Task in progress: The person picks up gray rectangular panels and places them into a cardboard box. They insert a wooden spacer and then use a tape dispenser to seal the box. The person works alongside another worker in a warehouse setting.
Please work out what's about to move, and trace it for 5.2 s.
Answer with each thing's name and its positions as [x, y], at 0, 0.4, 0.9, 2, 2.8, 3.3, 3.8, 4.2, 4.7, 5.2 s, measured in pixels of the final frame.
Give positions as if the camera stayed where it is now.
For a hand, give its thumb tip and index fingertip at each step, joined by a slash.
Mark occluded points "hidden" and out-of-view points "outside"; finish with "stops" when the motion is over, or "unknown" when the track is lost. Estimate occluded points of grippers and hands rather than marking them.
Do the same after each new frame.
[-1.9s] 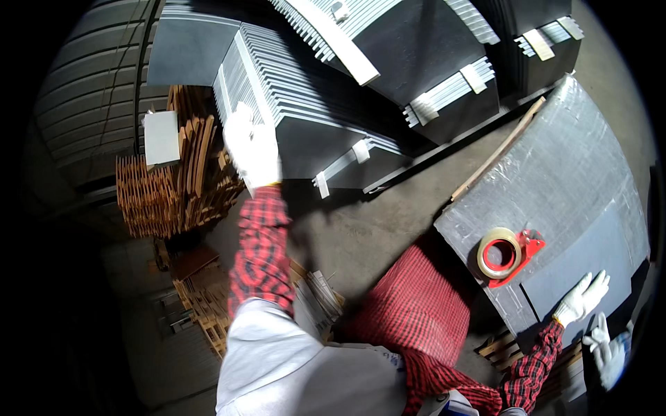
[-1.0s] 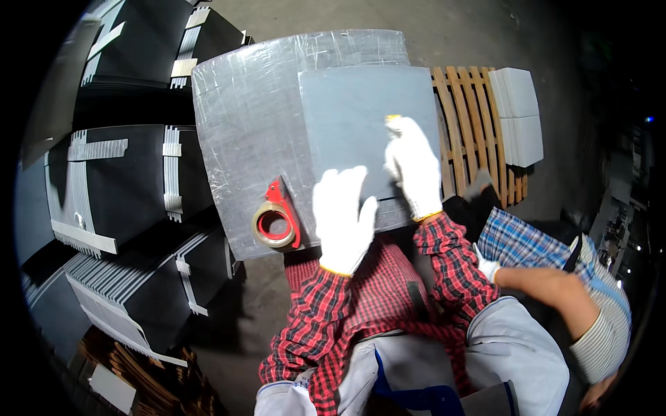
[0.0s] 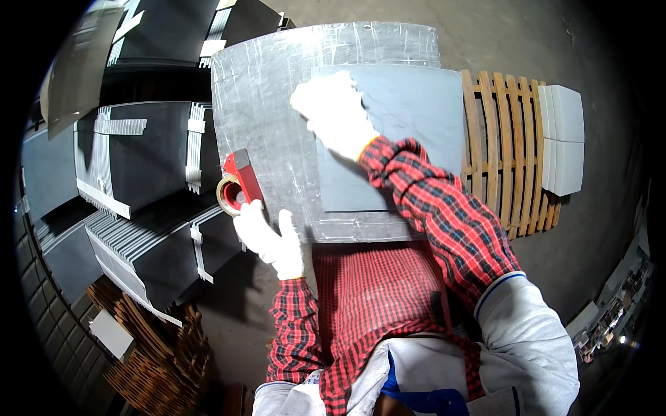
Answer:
loose white work glove: [310, 99] [346, 205] [388, 58] [390, 160] [483, 78] [461, 178] [449, 166] [394, 168] [285, 267] [225, 297]
left hand: [283, 214]/[256, 203] [314, 196]/[311, 177] [334, 153]/[321, 129] [330, 137]/[321, 114] [327, 146]/[320, 122] [328, 141]/[322, 118] [382, 206]/[378, 191] [358, 237]/[357, 223] [266, 278]/[268, 252] [229, 302]/[220, 287]
right hand: [316, 112]/[316, 106] [348, 230]/[345, 224] [384, 68]/[376, 57] [377, 170]/[380, 165] [471, 76]/[471, 71] [453, 181]/[452, 173] [442, 167]/[444, 160] [411, 184]/[396, 166] [292, 265]/[276, 239] [241, 321]/[233, 293]

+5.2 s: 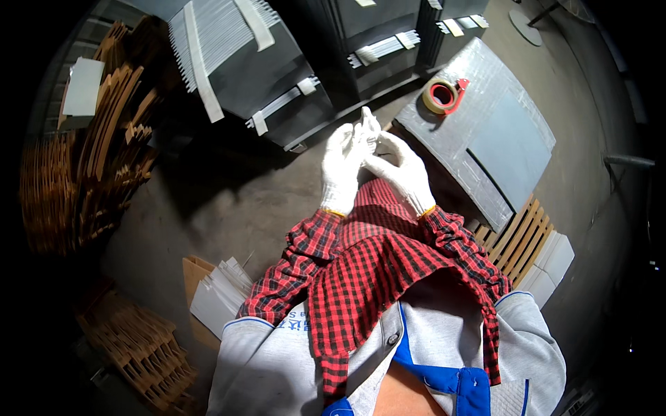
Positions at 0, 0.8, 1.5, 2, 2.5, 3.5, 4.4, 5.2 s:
loose white work glove: [365, 132] [303, 121] [305, 96] [270, 92] [272, 117] [280, 112] [235, 120] [180, 169]
left hand: [359, 141]/[352, 125] [317, 143]/[303, 117] [299, 91]/[297, 83] [246, 90]/[248, 79] [255, 96]/[264, 93] [224, 111]/[238, 115] [199, 130]/[205, 129] [221, 201]/[229, 197]
right hand: [368, 161]/[376, 137] [313, 128]/[317, 127] [316, 86]/[315, 85] [287, 94]/[293, 90] [274, 98]/[266, 104] [295, 86]/[297, 93] [237, 83]/[249, 87] [179, 149]/[186, 147]

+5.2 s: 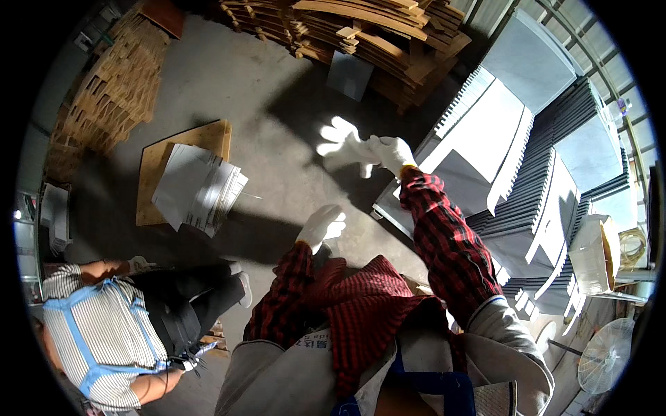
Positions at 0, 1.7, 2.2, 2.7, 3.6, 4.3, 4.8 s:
loose white work glove: [350, 146] [445, 268] [419, 276] [478, 218] [492, 206] [437, 165] [430, 176]
left hand: [338, 208]/[340, 209] [429, 200]/[432, 187] [413, 140]/[403, 132] [417, 133]/[417, 132] [463, 150]/[474, 142] [464, 133]/[481, 133] [474, 138]/[486, 134]
right hand: [372, 142]/[372, 145] [439, 276]/[445, 265] [435, 260]/[429, 260] [484, 213]/[495, 212] [485, 207]/[492, 202] [439, 146]/[445, 149] [427, 158]/[428, 157]

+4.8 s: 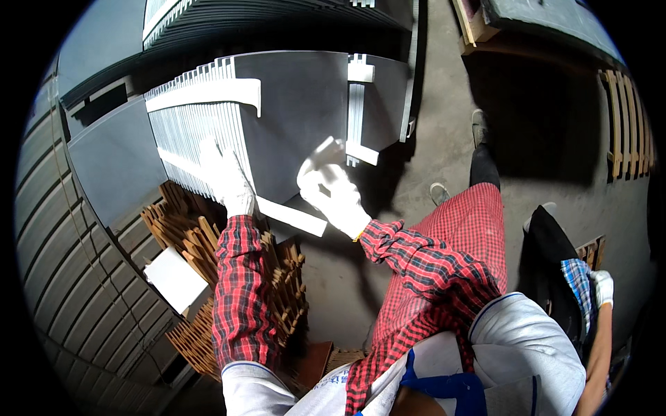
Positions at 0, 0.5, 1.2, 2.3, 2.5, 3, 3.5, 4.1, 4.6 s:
loose white work glove: [324, 163] [314, 39] [310, 113] [305, 104] [279, 42] [351, 53] [176, 126] [201, 149] [201, 149]
gray rectangular panel: [291, 125] [291, 125] [291, 125] [291, 125] [291, 125] [291, 125] [291, 125] [291, 125] [310, 128]
left hand: [227, 152]/[210, 139] [230, 162]/[212, 147] [231, 155]/[213, 140] [234, 155]/[216, 140] [239, 160]/[220, 143] [251, 157]/[226, 144] [251, 141]/[226, 131] [272, 191]/[265, 197] [306, 194]/[313, 182]
right hand: [303, 192]/[301, 188] [290, 98]/[285, 81] [293, 163]/[289, 142] [261, 160]/[265, 132] [258, 90]/[268, 61] [338, 29]/[332, 40] [166, 132]/[158, 116] [307, 50]/[276, 25] [323, 45]/[291, 24]

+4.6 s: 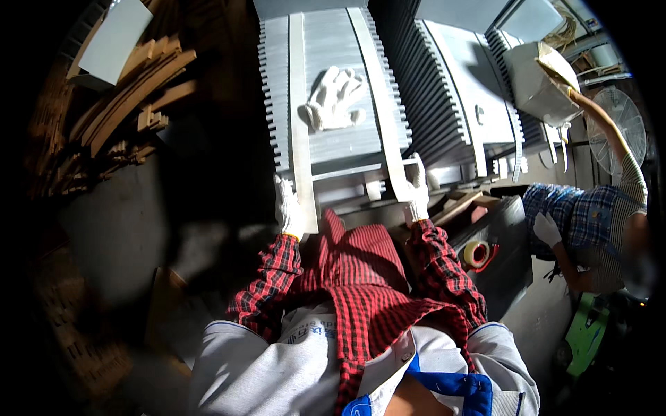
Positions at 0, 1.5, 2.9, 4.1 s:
gray rectangular panel: [349, 183] [430, 274] [415, 293] [421, 302]
left hand: [281, 184]/[280, 178] [410, 219]/[408, 231] [389, 267]/[382, 272] [397, 267]/[381, 265]
right hand: [402, 179]/[414, 155] [469, 299]/[464, 289] [439, 288]/[452, 293] [385, 330]/[403, 320]

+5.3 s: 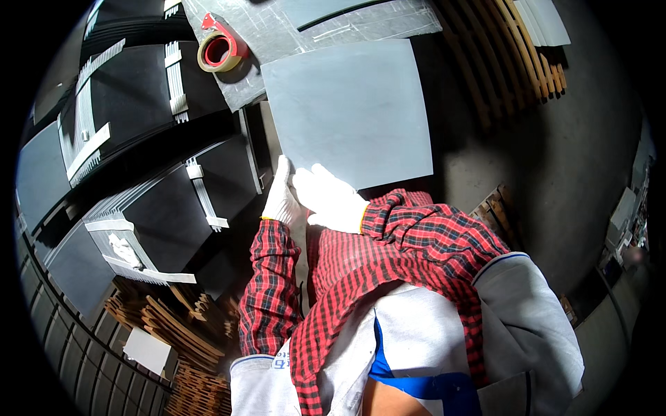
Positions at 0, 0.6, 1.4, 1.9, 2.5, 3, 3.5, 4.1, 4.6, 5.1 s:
gray rectangular panel: [350, 114] [351, 116] [352, 109] [350, 111] [352, 128] [337, 130] [333, 202] [389, 87] [402, 26] outside
left hand: [278, 157]/[300, 161] [283, 145]/[297, 151] [330, 198]/[328, 189] [276, 144]/[287, 141] [287, 159]/[305, 145] [284, 175]/[295, 158] [294, 133]/[302, 120] [325, 29]/[333, 23] outside [328, 17]/[330, 17]
right hand: [312, 217]/[301, 191] [447, 174]/[444, 165] [414, 108]/[403, 114] [414, 115]/[403, 120] [434, 119]/[425, 139] [434, 128]/[426, 147] [445, 228]/[429, 203] [560, 92]/[485, 79] [485, 28]/[447, 21] outside

